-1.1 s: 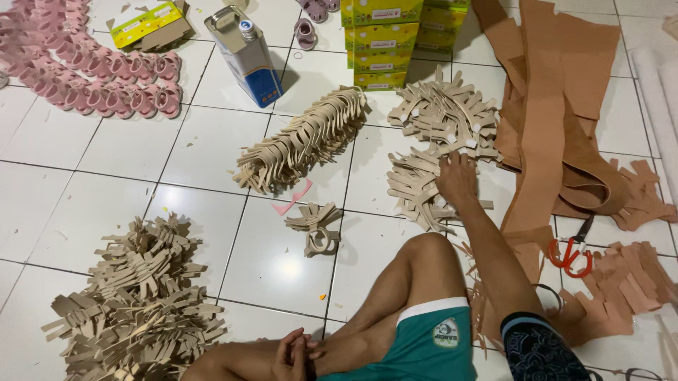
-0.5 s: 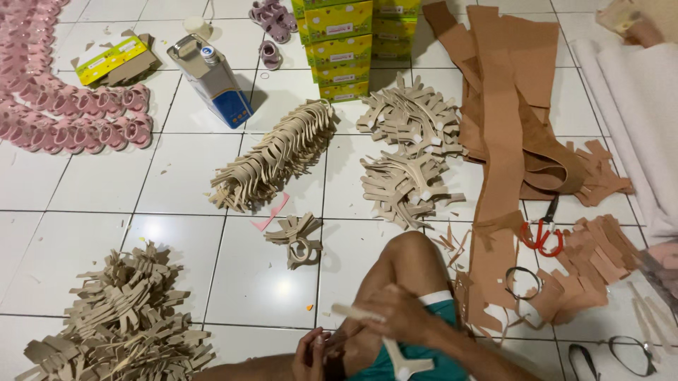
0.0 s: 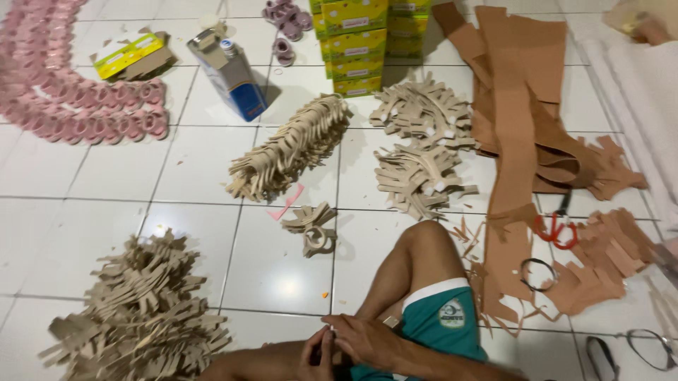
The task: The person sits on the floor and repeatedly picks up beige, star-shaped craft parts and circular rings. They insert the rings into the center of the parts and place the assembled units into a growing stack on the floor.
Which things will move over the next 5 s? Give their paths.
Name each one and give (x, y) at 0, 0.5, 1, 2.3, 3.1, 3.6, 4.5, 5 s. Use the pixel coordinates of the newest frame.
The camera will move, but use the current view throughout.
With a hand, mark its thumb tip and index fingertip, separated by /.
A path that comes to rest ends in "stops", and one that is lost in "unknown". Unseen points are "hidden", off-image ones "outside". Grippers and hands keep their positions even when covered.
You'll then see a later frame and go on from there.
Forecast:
beige Y-shaped strap with white tab: (388, 322) (384, 356) (351, 314) (383, 352) (377, 356) hidden hidden (378, 351)
beige star-shaped slotted piece: hidden hidden (118, 277) (245, 289) (296, 306) (316, 316) (329, 325) (311, 307)
left hand: (330, 332)/(330, 326) (315, 323)/(309, 313) (128, 283)/(117, 279) (251, 312)/(249, 307) (312, 337)/(304, 324) (326, 343)/(321, 331) (324, 328)/(326, 318) (313, 324)/(308, 321)
right hand: (338, 342)/(326, 319) (334, 318)/(331, 316) (341, 315)/(341, 316) (331, 308)/(329, 308) (324, 334)/(317, 333) (337, 344)/(336, 333) (331, 332)/(322, 319) (326, 329)/(317, 317)

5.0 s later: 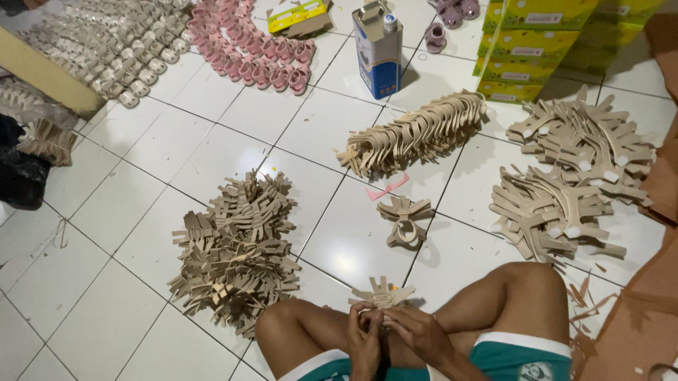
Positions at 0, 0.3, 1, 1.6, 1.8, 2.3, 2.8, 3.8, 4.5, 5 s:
beige Y-shaped strap with white tab: (434, 371) (419, 335) (390, 307) (399, 311) (400, 310) (403, 307) (412, 235) (407, 236) stops
beige star-shaped slotted piece: (381, 296) (389, 288) (391, 270) (386, 280) (385, 283) (392, 286) (407, 213) stops
beige Y-shaped strap with white tab: hidden hidden hidden hidden hidden hidden hidden (570, 273) (434, 379) (411, 332)
left hand: (379, 313)/(374, 307) (377, 308)/(367, 294) (393, 306)/(392, 301) (389, 306)/(394, 304) (390, 305)/(396, 298) (381, 297)/(391, 296) (389, 296)/(394, 289) (395, 306)/(397, 300) (377, 328)/(367, 325) (266, 216)/(254, 211)
right hand: (391, 324)/(386, 308) (405, 298)/(405, 295) (425, 281)/(406, 282) (399, 302)/(394, 295) (401, 292)/(402, 288) (404, 292)/(402, 284) (420, 230)/(428, 218) (547, 243)/(545, 221) (389, 335)/(384, 322) (405, 334)/(400, 329)

